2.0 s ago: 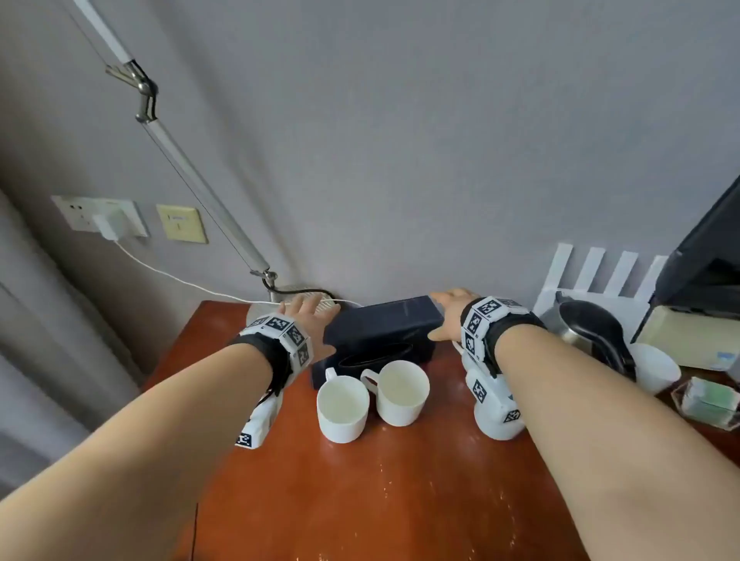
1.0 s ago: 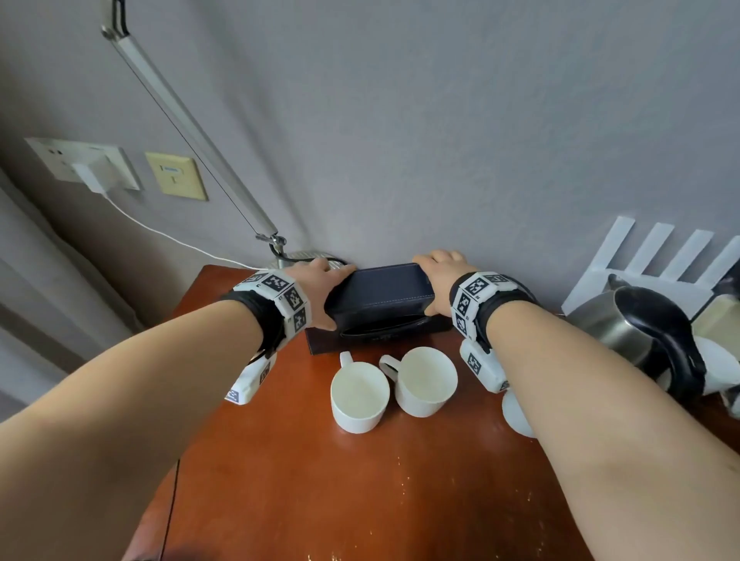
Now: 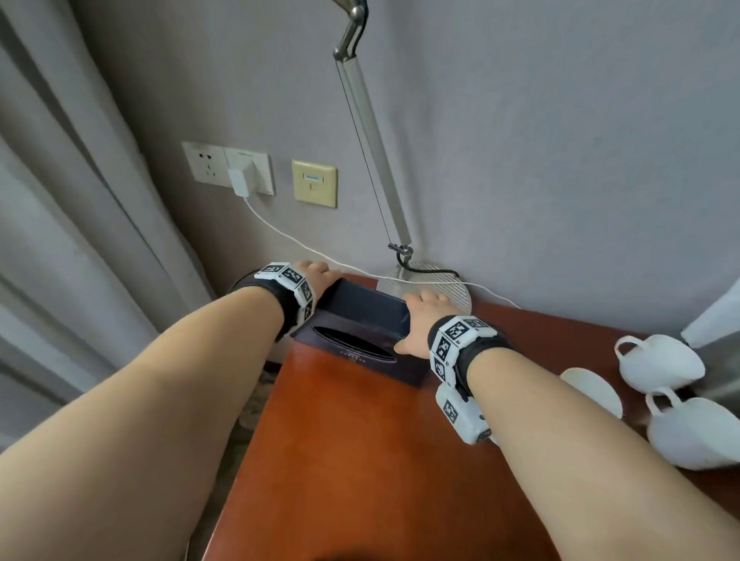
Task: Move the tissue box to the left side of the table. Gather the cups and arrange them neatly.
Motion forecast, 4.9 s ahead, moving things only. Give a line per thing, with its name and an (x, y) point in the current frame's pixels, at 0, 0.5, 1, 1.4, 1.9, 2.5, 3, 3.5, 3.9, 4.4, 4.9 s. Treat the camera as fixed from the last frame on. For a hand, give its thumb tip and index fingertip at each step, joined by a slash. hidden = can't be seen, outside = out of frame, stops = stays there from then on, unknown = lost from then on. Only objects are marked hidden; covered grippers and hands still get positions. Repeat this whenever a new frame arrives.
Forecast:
dark blue tissue box: (362, 329) (365, 315) (363, 306) stops
white cup: (511, 411) (511, 411) (511, 411) (518, 413) (504, 397) (500, 431) (400, 416) (333, 378) (334, 370) stops
white cup: (593, 391) (593, 391) (582, 398) (574, 403) (559, 399) (573, 421) (472, 426) (375, 391) (369, 373) stops
left hand: (297, 320)/(338, 271) (309, 297)/(346, 256) (393, 320)/(410, 264) (547, 436)/(536, 366) (550, 432)/(526, 371) (550, 476)/(529, 396) (428, 460)/(414, 383) (337, 404)/(324, 350) (329, 400)/(317, 333) (327, 402)/(313, 340) (333, 411)/(316, 335)
right hand: (398, 344)/(406, 302) (388, 333)/(405, 286) (474, 340)/(485, 291) (589, 430)/(580, 359) (561, 424)/(553, 373) (592, 457)/(576, 399) (485, 472)/(476, 404) (376, 423)/(373, 364) (374, 399)/(369, 333) (372, 396)/(372, 330) (371, 402)/(380, 334)

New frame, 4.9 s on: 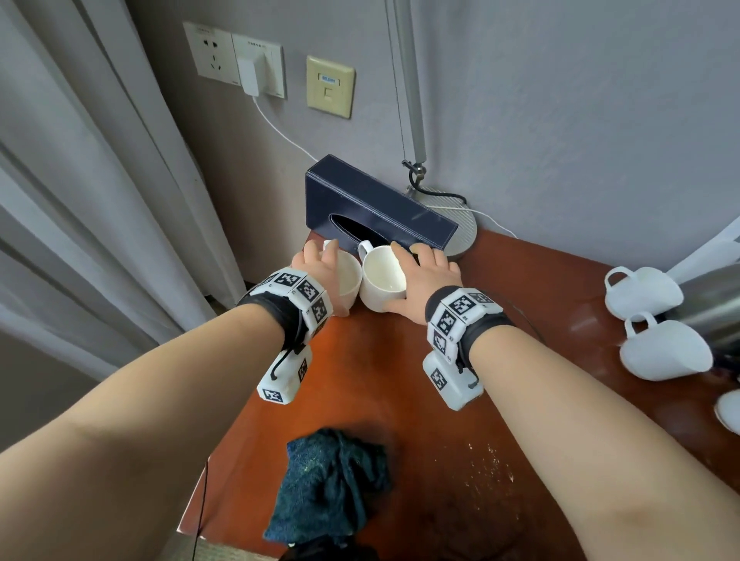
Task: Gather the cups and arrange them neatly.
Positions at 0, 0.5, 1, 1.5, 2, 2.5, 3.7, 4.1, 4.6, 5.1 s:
white cup: (345, 279) (330, 268) stops
white cup: (666, 349) (666, 349) (666, 349) (676, 348) (662, 355) (650, 349) (336, 343) (344, 323) (352, 312) (345, 315)
white cup: (730, 411) (730, 411) (730, 411) (719, 399) (709, 406) (711, 392) (386, 355) (382, 341) (382, 332) (384, 328)
left hand: (346, 309)/(331, 239) (485, 329)/(478, 248) (642, 362)/(629, 297) (709, 388)/(711, 329) (692, 384)/(700, 350) (691, 378)/(700, 326) (340, 363)/(336, 313) (349, 348)/(348, 299) (354, 337)/(358, 284) (333, 344)/(340, 283)
right hand: (383, 301)/(395, 241) (508, 323)/(528, 258) (710, 378)/(733, 320) outside outside outside (389, 386)/(366, 330) (386, 369)/(364, 312) (382, 358)/(369, 299) (397, 349)/(378, 293)

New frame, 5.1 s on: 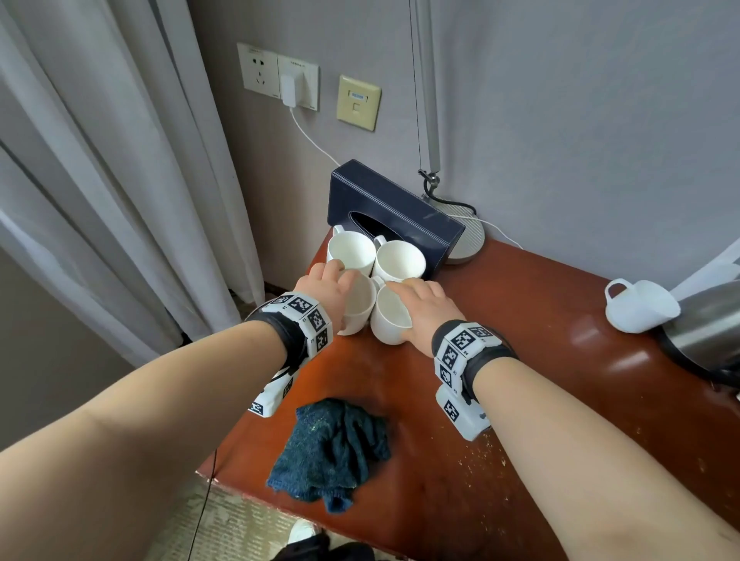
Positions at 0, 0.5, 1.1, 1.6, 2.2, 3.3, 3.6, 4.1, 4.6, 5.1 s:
white cup: (642, 307) (642, 307) (642, 307) (642, 307) (653, 302) (689, 333) (715, 364) (644, 395) (398, 392) (331, 364)
white cup: outside outside outside outside outside outside outside outside (549, 394) (408, 385)
left hand: (344, 322)/(354, 268) (421, 315)/(427, 251) (653, 387)/(657, 316) (710, 391)/(715, 330) (667, 326)/(675, 287) (691, 354)/(695, 306) (712, 390)/(728, 324) (632, 425)/(657, 342) (406, 421)/(396, 320) (327, 388)/(344, 323)
right hand: (402, 330)/(387, 279) (450, 327)/(453, 272) outside outside outside outside outside outside (551, 423)/(536, 339) (401, 411)/(400, 342)

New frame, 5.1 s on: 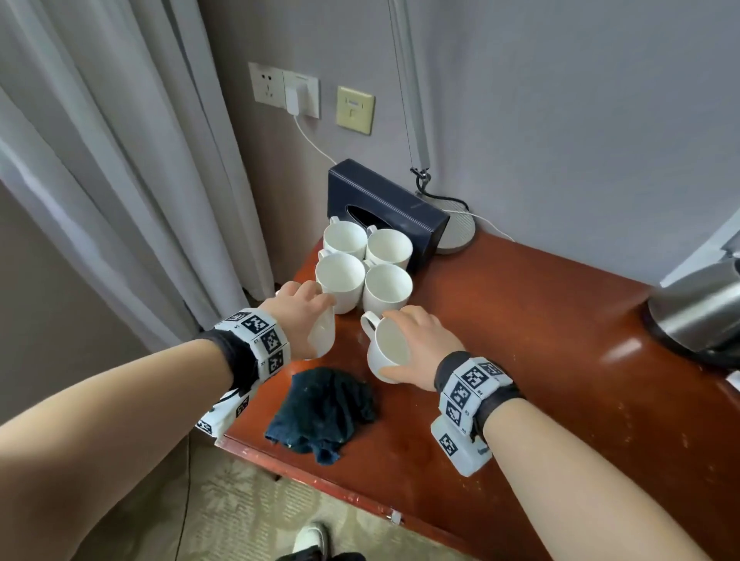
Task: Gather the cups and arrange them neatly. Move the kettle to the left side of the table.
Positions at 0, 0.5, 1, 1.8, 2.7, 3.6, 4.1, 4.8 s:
white cup: (319, 329) (310, 324) (309, 323) (289, 308) stops
white cup: (388, 349) (363, 338) (365, 336) (377, 337) stops
steel kettle with black handle: (698, 315) (698, 315) (698, 315) (698, 315) (698, 315) (680, 319) (658, 318) (499, 264)
left hand: (316, 350)/(332, 295) (307, 341)/(326, 292) (308, 337)/(318, 288) (398, 346)/(393, 284) (716, 391)/(711, 319) (729, 309)/(723, 248) (715, 327)/(693, 262) (533, 262)/(517, 201)
right hand: (380, 369)/(382, 312) (349, 354)/(355, 300) (360, 355)/(370, 299) (472, 357)/(504, 306) outside outside outside (584, 255)/(576, 237)

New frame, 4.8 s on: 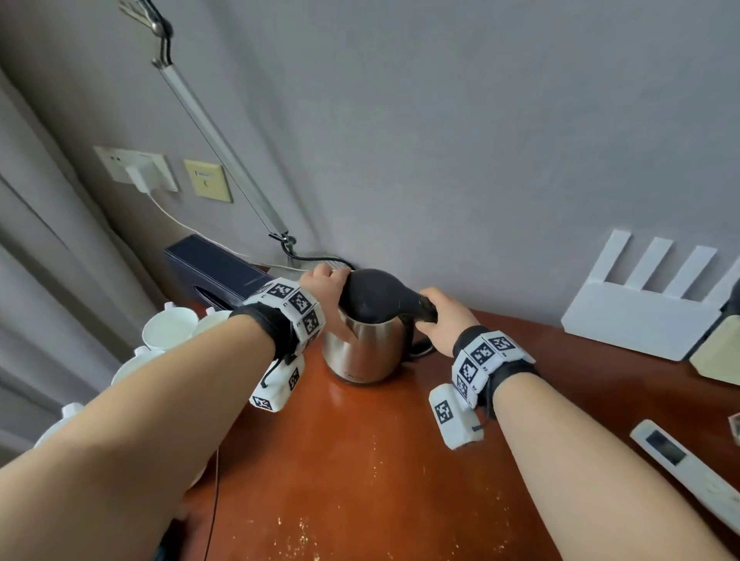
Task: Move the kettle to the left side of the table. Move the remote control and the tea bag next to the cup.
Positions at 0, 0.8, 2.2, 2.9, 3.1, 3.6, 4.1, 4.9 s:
steel kettle with black handle: (371, 326) (356, 317) (365, 315) stops
white remote control: (689, 468) (689, 468) (703, 496) (640, 432) (642, 423) (542, 392) (293, 409) (271, 396)
clear holder with green tea bags: outside outside outside (731, 434) (725, 435) (633, 400) (418, 395) (331, 388)
left hand: (358, 339)/(346, 267) (341, 323)/(337, 255) (693, 474)/(707, 459) (665, 468)/(646, 415) (647, 462)/(634, 410) (543, 440)/(534, 379) (281, 471)/(279, 414) (256, 444)/(253, 401)
right hand: (420, 321)/(416, 299) (401, 314)/(400, 285) outside outside outside (673, 433)/(665, 384) (433, 427)/(432, 378) (339, 413)/(340, 374)

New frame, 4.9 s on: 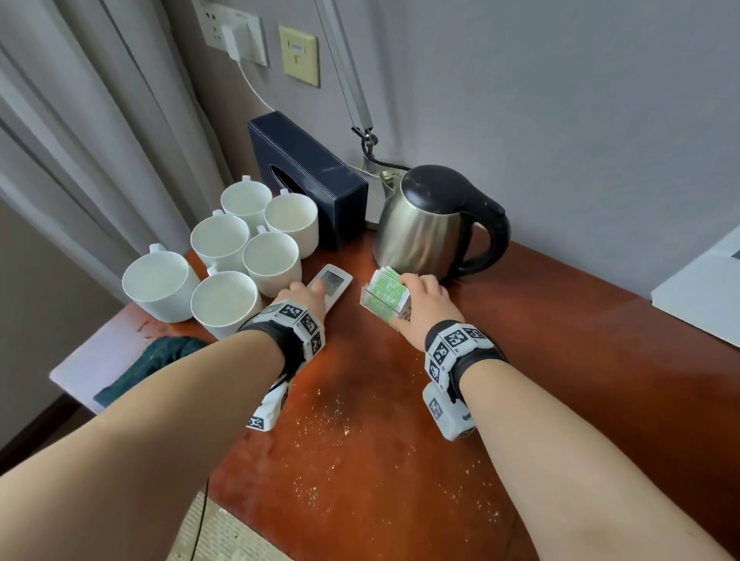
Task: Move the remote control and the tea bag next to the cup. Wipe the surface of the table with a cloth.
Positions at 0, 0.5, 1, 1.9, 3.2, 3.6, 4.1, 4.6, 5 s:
white remote control: (328, 288) (328, 290) (315, 304) stops
dark teal cloth: (150, 363) (150, 363) (150, 363) (135, 397) (261, 448) (257, 420) (314, 486) (300, 429) (266, 544)
left hand: (309, 324)/(312, 288) (310, 329)/(312, 300) (218, 374)/(229, 368) (112, 406)/(130, 347) (172, 459)/(192, 354) (173, 458)/(192, 353) (191, 475)/(222, 374) (211, 486)/(235, 376) (208, 487)/(234, 377)
right hand: (393, 318)/(401, 282) (391, 320)/(402, 278) (336, 351)/(344, 292) (136, 412)/(167, 364) (291, 436)/(299, 409) (243, 426)/(287, 390) (325, 496)/(340, 452) (309, 449)/(307, 414) (286, 533)/(296, 500)

